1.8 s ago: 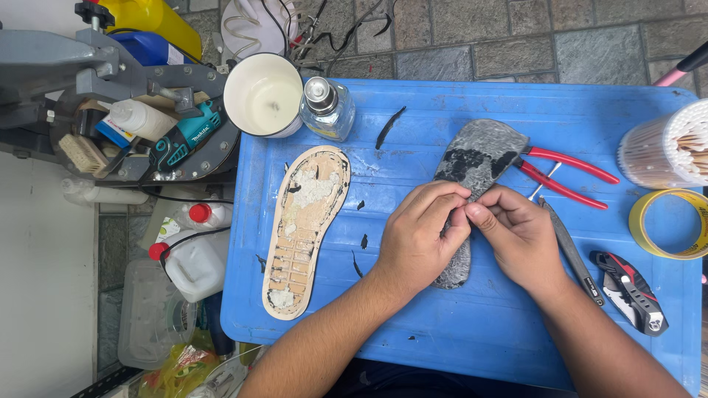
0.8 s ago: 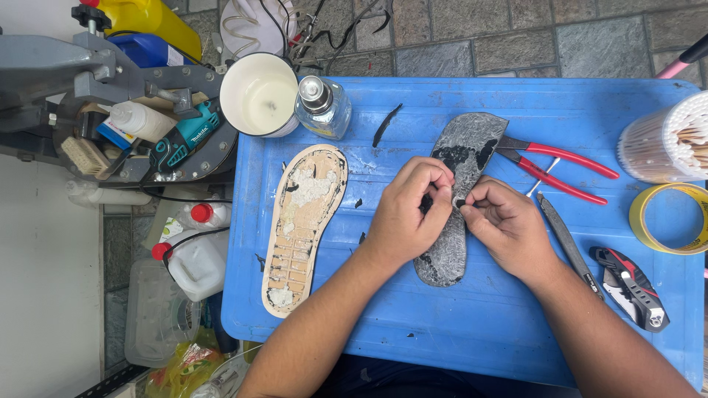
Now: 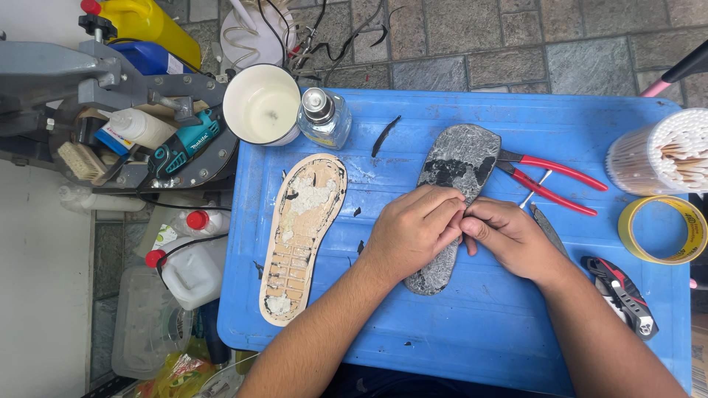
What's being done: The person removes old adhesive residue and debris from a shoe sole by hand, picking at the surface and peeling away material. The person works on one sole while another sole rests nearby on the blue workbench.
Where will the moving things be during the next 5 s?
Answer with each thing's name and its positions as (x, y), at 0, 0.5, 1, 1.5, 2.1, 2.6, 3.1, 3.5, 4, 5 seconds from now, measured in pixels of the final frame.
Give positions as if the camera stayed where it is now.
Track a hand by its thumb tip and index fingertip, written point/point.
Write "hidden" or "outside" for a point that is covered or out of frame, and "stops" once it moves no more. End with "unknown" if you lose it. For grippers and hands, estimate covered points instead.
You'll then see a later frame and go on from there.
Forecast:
left hand: (463, 224)/(460, 207) (452, 203)/(444, 194) (461, 213)/(450, 192) (447, 200)/(447, 196) (438, 188)/(436, 190) (462, 221)/(456, 186) (452, 202)/(442, 196) (442, 184)/(439, 185) (452, 203)/(449, 196) (444, 207)/(456, 190)
right hand: (463, 222)/(456, 233) (455, 217)/(453, 216) (457, 219)/(454, 219) (452, 218)/(447, 210) (452, 218)/(450, 218) (460, 212)/(455, 203) (451, 220)/(450, 215) (454, 218)/(456, 218) (455, 215)/(453, 209) (463, 213)/(454, 215)

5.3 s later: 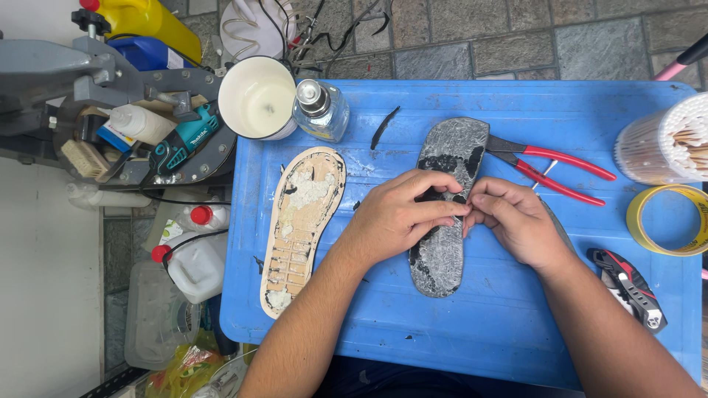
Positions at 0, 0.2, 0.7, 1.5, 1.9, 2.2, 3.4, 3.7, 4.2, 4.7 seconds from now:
gray shoe sole with black patches: (445, 206) (446, 208) (444, 204) (445, 200) (444, 201) (445, 201) (452, 204) (458, 188) (451, 185) (446, 196)
left hand: (456, 226)/(469, 210) (457, 221)/(455, 216) (461, 216)/(465, 210) (454, 211)/(447, 196) (464, 201)/(438, 206) (461, 202)/(431, 210) (451, 204)/(435, 219) (470, 215)/(441, 184) (450, 196)/(448, 191) (439, 189)/(436, 185)
right hand: (480, 196)/(467, 207) (468, 200)/(465, 212) (468, 194)/(463, 202) (465, 188)/(463, 193) (468, 192)/(462, 197) (471, 193)/(465, 203) (466, 204)/(451, 202) (478, 190)/(463, 186) (458, 205)/(442, 201) (448, 206)/(438, 204)

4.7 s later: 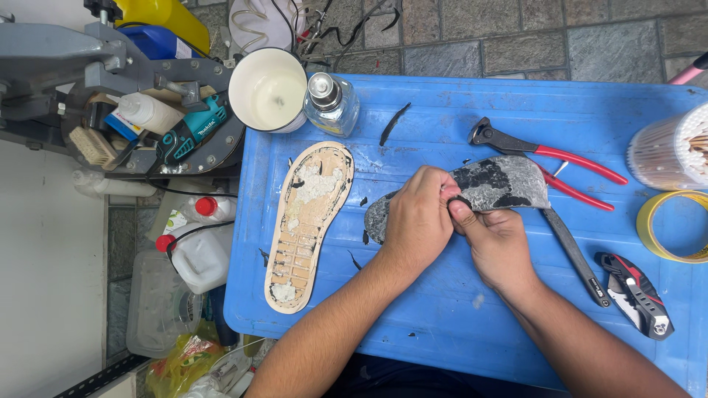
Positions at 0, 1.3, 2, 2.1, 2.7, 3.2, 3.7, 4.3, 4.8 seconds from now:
gray shoe sole with black patches: (455, 197) (447, 208) (446, 205) (447, 205) (443, 205) (441, 208) (445, 219) (434, 204) (426, 204)
left hand: (449, 189)/(446, 185) (445, 208)/(441, 205) (430, 191)/(430, 197) (427, 187)/(427, 194) (424, 174)/(408, 189) (438, 226)/(438, 198) (438, 201)/(427, 192) (390, 190)/(387, 170) (367, 185)/(371, 151)
right hand: (456, 206)/(446, 205) (450, 223)/(449, 215) (453, 219)/(454, 204) (450, 222)/(447, 201) (457, 226)/(449, 209) (470, 220)/(463, 208) (500, 212)/(533, 193) (488, 176)/(496, 168) (453, 214)/(449, 199)

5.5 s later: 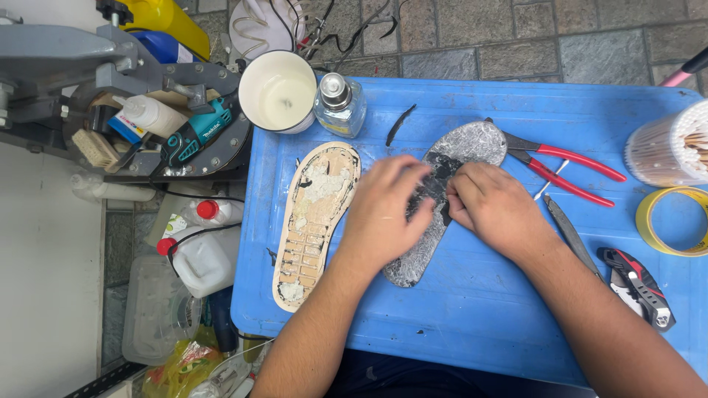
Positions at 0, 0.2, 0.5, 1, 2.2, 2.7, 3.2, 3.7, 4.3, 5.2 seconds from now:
gray shoe sole with black patches: (436, 201) (438, 200) (441, 201) (441, 197) (441, 195) (441, 196) (439, 195) (438, 194) (447, 210) (449, 229)
left hand: (430, 204)/(426, 171) (453, 228)/(445, 186) (450, 210)/(447, 203) (451, 206)/(449, 182) (455, 219)/(439, 175) (453, 217)/(439, 176) (438, 182)/(434, 178) (410, 178)/(408, 165) (429, 198)/(453, 177) (445, 242)/(451, 237)
right hand: (451, 202)/(457, 190) (456, 193)/(463, 183) (465, 184)/(468, 177) (470, 193)/(468, 183) (451, 187)/(454, 183) (465, 172)/(462, 170) (483, 156)/(480, 164) (498, 169)/(493, 187) (473, 200)/(470, 176) (493, 219)/(490, 204)

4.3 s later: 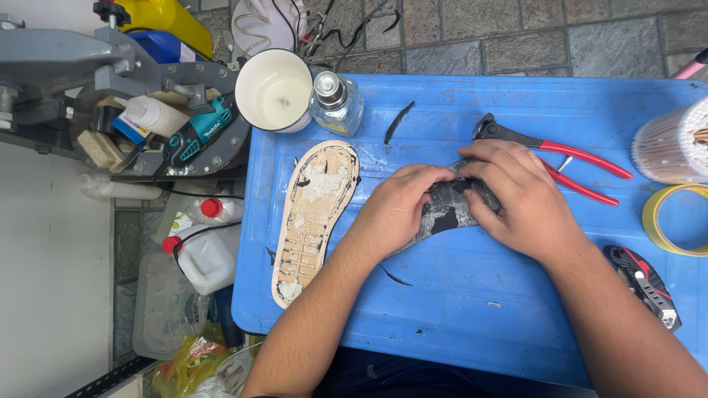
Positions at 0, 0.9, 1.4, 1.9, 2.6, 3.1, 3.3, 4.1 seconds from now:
gray shoe sole with black patches: (445, 208) (447, 227) (450, 227) (450, 220) stops
left hand: (427, 196)/(451, 174) (444, 240)/(449, 235) (448, 237)/(451, 221) (445, 224)/(441, 215) (433, 229)/(428, 221) (439, 242)/(437, 222) (439, 239)/(437, 225) (448, 237)/(443, 205)
right hand: (471, 197)/(468, 173) (491, 217)/(489, 201) (475, 237)/(475, 224) (450, 237)/(455, 214) (446, 233)/(451, 222) (456, 217)/(454, 214) (453, 205)/(453, 207) (459, 205)/(461, 203)

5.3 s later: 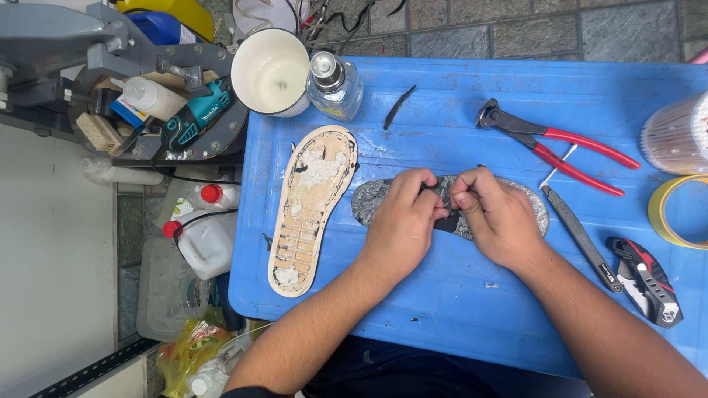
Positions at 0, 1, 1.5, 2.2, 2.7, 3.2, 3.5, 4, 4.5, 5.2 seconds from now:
left hand: (444, 212)/(434, 207) (435, 192)/(427, 188) (452, 236)/(435, 200) (461, 233)/(443, 173) (459, 234)/(441, 174) (454, 209)/(445, 182) (442, 191)/(442, 181) (439, 186)/(436, 182) (446, 182)/(439, 181) (452, 194)/(444, 185)
right hand: (459, 194)/(462, 189) (441, 230)/(453, 213) (442, 214)/(444, 202) (448, 198)/(456, 189) (459, 184)/(460, 179) (453, 179)/(462, 177) (454, 185)/(463, 180) (445, 203)/(456, 158) (431, 221)/(466, 155) (439, 220)/(450, 170)

